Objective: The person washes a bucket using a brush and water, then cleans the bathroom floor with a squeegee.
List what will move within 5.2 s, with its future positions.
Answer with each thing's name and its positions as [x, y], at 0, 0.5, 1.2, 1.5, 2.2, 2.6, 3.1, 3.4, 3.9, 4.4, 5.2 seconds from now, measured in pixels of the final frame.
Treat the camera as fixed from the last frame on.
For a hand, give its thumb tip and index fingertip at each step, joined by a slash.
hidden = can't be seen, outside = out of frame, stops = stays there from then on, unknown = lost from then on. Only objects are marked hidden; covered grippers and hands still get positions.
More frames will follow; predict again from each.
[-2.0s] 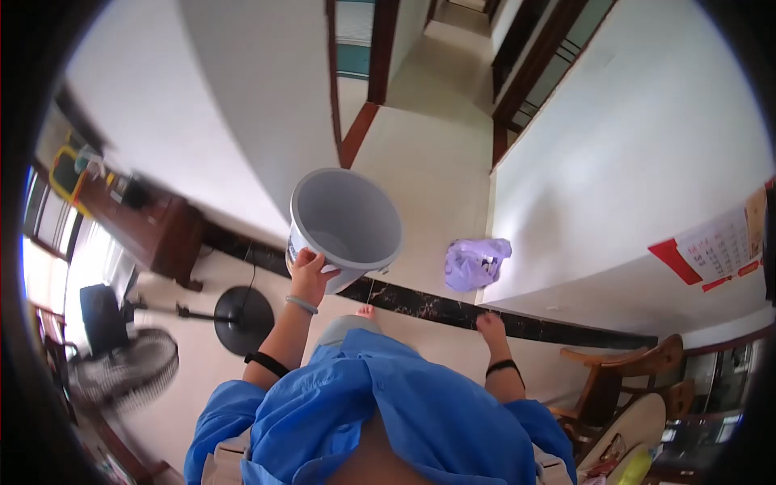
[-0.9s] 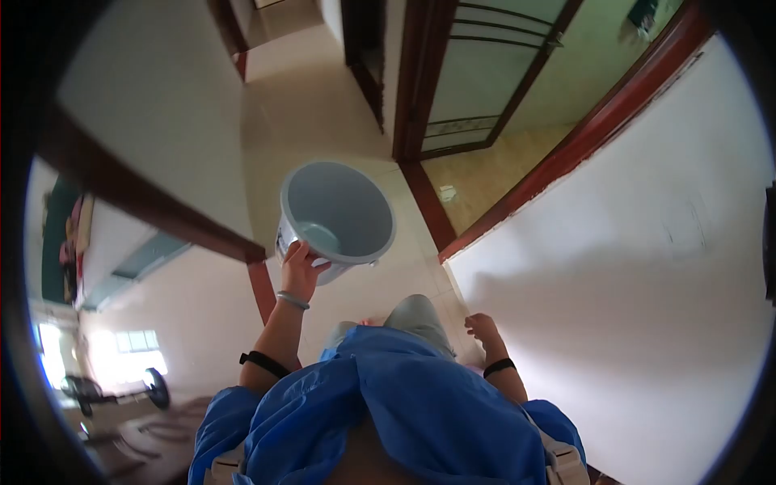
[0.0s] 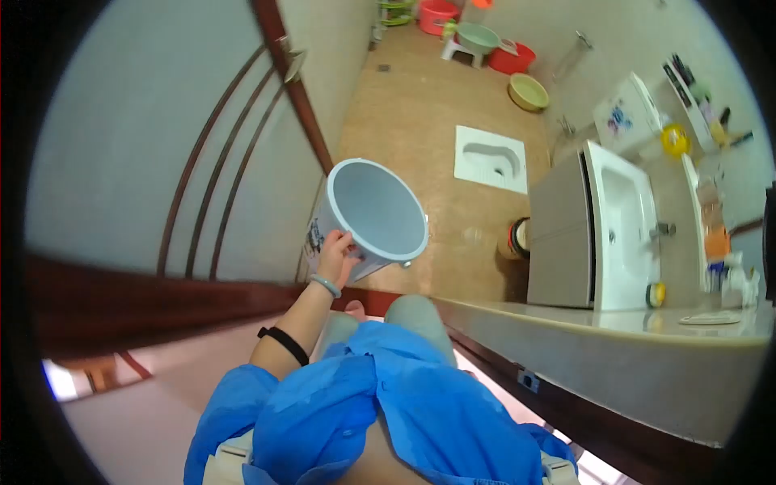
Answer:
light blue plastic bucket: [369, 218] [425, 99] [484, 59] [500, 67] [505, 102] [504, 108] [508, 111] [502, 111] stops
long-handled cream scrub brush: hidden hidden [583, 186] [583, 186] [576, 179] [546, 145] [524, 139] [523, 124] [515, 97] [497, 91] [497, 56]
left hand: [338, 222]/[341, 224] [401, 83]/[405, 92] [469, 35]/[471, 47] [491, 51]/[490, 54] [501, 97]/[500, 96] [499, 107]/[498, 105] [498, 98]/[496, 100] [504, 108]/[497, 112] [529, 95]/[528, 97] [513, 88]/[513, 88] [505, 48]/[504, 50]
right hand: [445, 376]/[449, 377] [440, 263]/[436, 270] [493, 167]/[491, 168] [564, 149]/[563, 151] [593, 176]/[592, 180] [555, 138]/[554, 140] [527, 124]/[531, 132] [523, 109]/[529, 115] [556, 101]/[561, 107] [593, 136]/[593, 138] [499, 47]/[497, 52]

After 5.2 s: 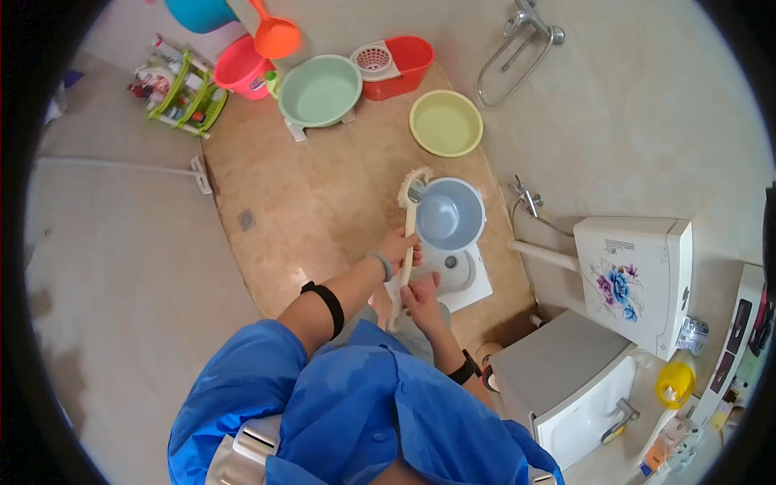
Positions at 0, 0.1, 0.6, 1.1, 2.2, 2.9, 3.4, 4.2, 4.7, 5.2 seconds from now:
light blue plastic bucket: [447, 215] [447, 215] [447, 215] [460, 205] [484, 190] [485, 197] [489, 204] [487, 206] [485, 207] [486, 214]
long-handled cream scrub brush: [407, 242] [404, 243] [420, 187] [445, 185] [491, 200] [488, 201] [467, 212] [489, 215] [508, 208] [471, 209]
left hand: [417, 232]/[418, 235] [420, 229]/[420, 231] [422, 184]/[420, 175] [459, 181]/[455, 179] [495, 166]/[500, 160] [479, 167]/[486, 159] [478, 170]/[487, 162] [474, 174]/[483, 164] [473, 177]/[479, 168] [471, 180]/[469, 183]
right hand: [404, 287]/[405, 283] [420, 272]/[417, 270] [512, 194]/[520, 189] [509, 181]/[511, 186] [502, 217]/[500, 208] [491, 205]/[493, 199] [478, 212]/[480, 208] [494, 203]/[490, 204] [513, 202]/[510, 198] [482, 196]/[478, 199]

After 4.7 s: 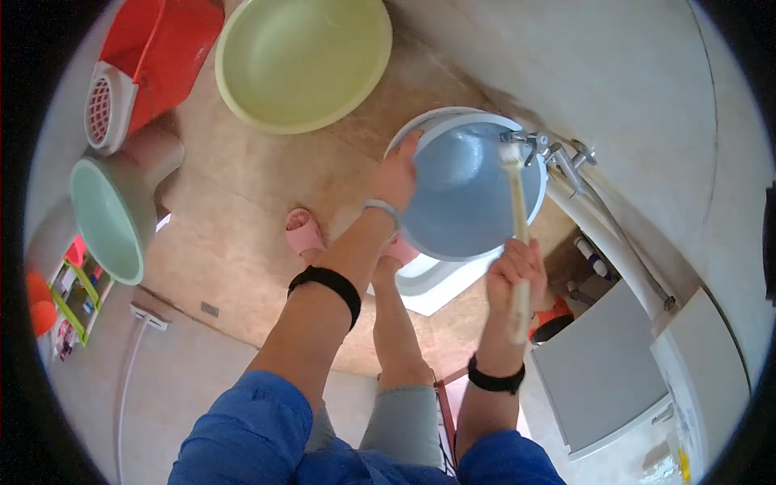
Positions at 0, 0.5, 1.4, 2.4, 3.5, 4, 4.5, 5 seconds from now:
light blue plastic bucket: [468, 184] [473, 196] [419, 194] [469, 183] [472, 188] [464, 190] [471, 205] [465, 217]
long-handled cream scrub brush: [520, 233] [438, 277] [472, 234] [488, 172] [553, 296] [545, 280] [521, 263] [447, 268]
left hand: [412, 165]/[416, 131] [411, 180]/[412, 172] [381, 238]/[374, 219] [413, 178]/[412, 163] [415, 178]/[406, 154] [426, 250]/[425, 245] [470, 173]/[460, 159] [437, 156]/[436, 171]
right hand: [532, 239]/[524, 245] [447, 290]/[442, 268] [456, 264]/[473, 241] [500, 216]/[497, 191] [538, 328]/[546, 310] [544, 297]/[549, 277] [520, 276]/[526, 253] [446, 284]/[459, 256]

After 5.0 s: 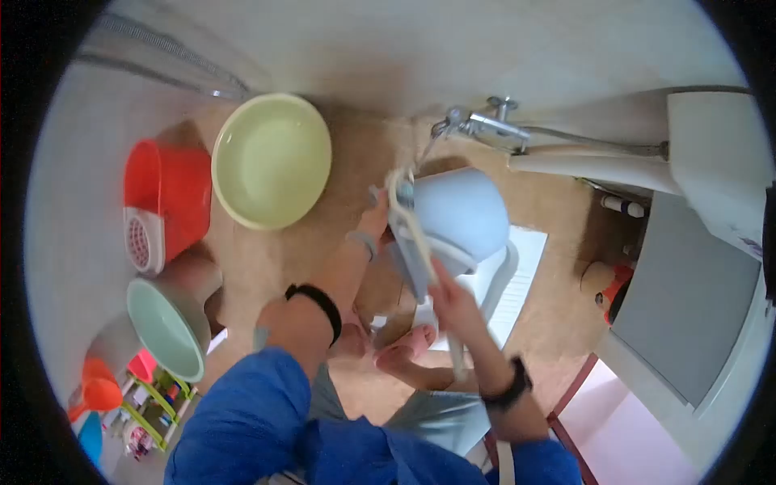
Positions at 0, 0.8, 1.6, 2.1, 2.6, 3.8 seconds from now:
light blue plastic bucket: [445, 224] [445, 212] [439, 226] [445, 221] [449, 231] [466, 250]
long-handled cream scrub brush: [428, 267] [491, 234] [473, 290] [447, 297] [455, 259] [494, 289]
left hand: [387, 185]/[401, 200] [436, 258]/[443, 235] [426, 204]/[429, 194] [413, 212]/[413, 202] [417, 268]/[421, 248] [420, 287]/[417, 274]
right hand: [432, 281]/[435, 252] [496, 243]/[501, 224] [480, 311]/[488, 286] [460, 320]/[468, 292] [454, 278]/[456, 251] [494, 309]/[504, 286]

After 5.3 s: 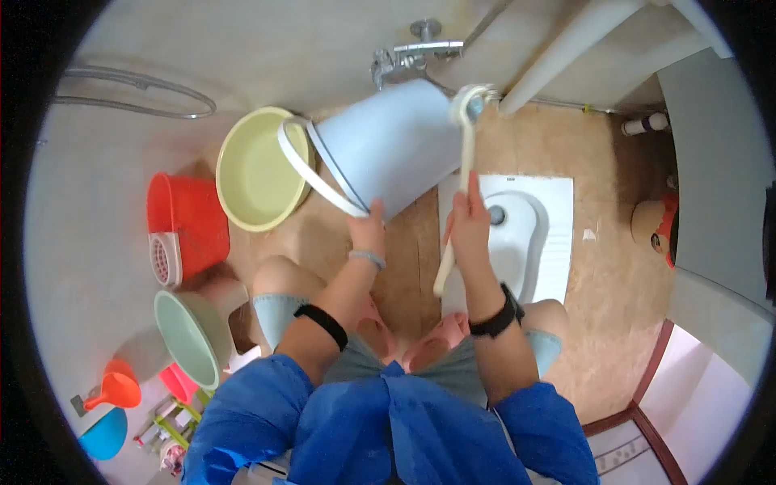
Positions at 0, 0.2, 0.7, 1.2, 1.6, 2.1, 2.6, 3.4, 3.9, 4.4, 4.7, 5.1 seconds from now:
light blue plastic bucket: [388, 148] [390, 151] [388, 148] [366, 157] [400, 153] [435, 191] [407, 161] [386, 185] [383, 161] [365, 154] [393, 183] [438, 140]
long-handled cream scrub brush: [466, 182] [436, 232] [405, 203] [440, 224] [453, 186] [463, 159] [435, 164] [397, 169] [395, 164] [406, 205] [532, 180] [556, 218]
left hand: [378, 195]/[366, 188] [390, 206]/[377, 201] [415, 221]/[409, 216] [325, 161]/[335, 150] [376, 215]/[383, 188] [415, 251]/[420, 221] [380, 194]/[371, 169] [351, 178]/[353, 161] [342, 184]/[346, 174] [311, 154]/[306, 146] [314, 134]/[320, 136] [363, 104]/[367, 108]
right hand: [453, 200]/[466, 178] [437, 253]/[452, 229] [421, 226]/[430, 199] [443, 245]/[452, 216] [455, 205]/[460, 179] [454, 156]/[458, 140] [432, 179]/[434, 162] [396, 175]/[401, 157] [389, 163]/[392, 147] [419, 211]/[415, 188] [533, 191]/[534, 172] [554, 236]/[561, 220]

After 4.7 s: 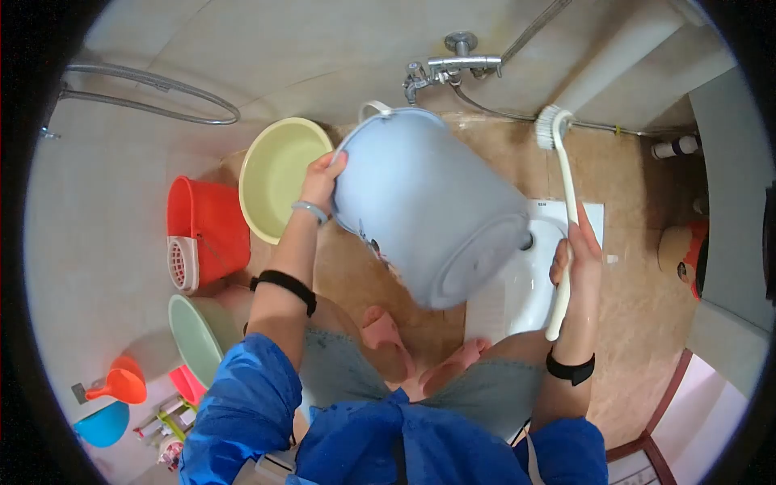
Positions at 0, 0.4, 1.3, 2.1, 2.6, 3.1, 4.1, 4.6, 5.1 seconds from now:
light blue plastic bucket: [424, 206] [471, 161] [456, 175] [445, 180] [432, 185] [432, 186] [439, 258] [442, 206] [442, 171]
long-handled cream scrub brush: [571, 212] [592, 252] [571, 230] [597, 262] [599, 263] [597, 245] [612, 251] [612, 246] [607, 242]
left hand: [343, 150]/[349, 152] [394, 120]/[398, 124] [388, 155]/[388, 156] [403, 162]/[404, 153] [387, 184]/[387, 176] [358, 183]/[358, 170] [455, 246]/[445, 226] [377, 135]/[377, 146] [359, 150]/[365, 149]
right hand: [573, 224]/[573, 202] [590, 271]/[597, 253] [572, 250]/[577, 230] [595, 281]/[603, 262] [598, 280]/[603, 259] [596, 260]/[600, 238] [611, 254]/[615, 236] [609, 255]/[615, 236] [603, 252]/[609, 234]

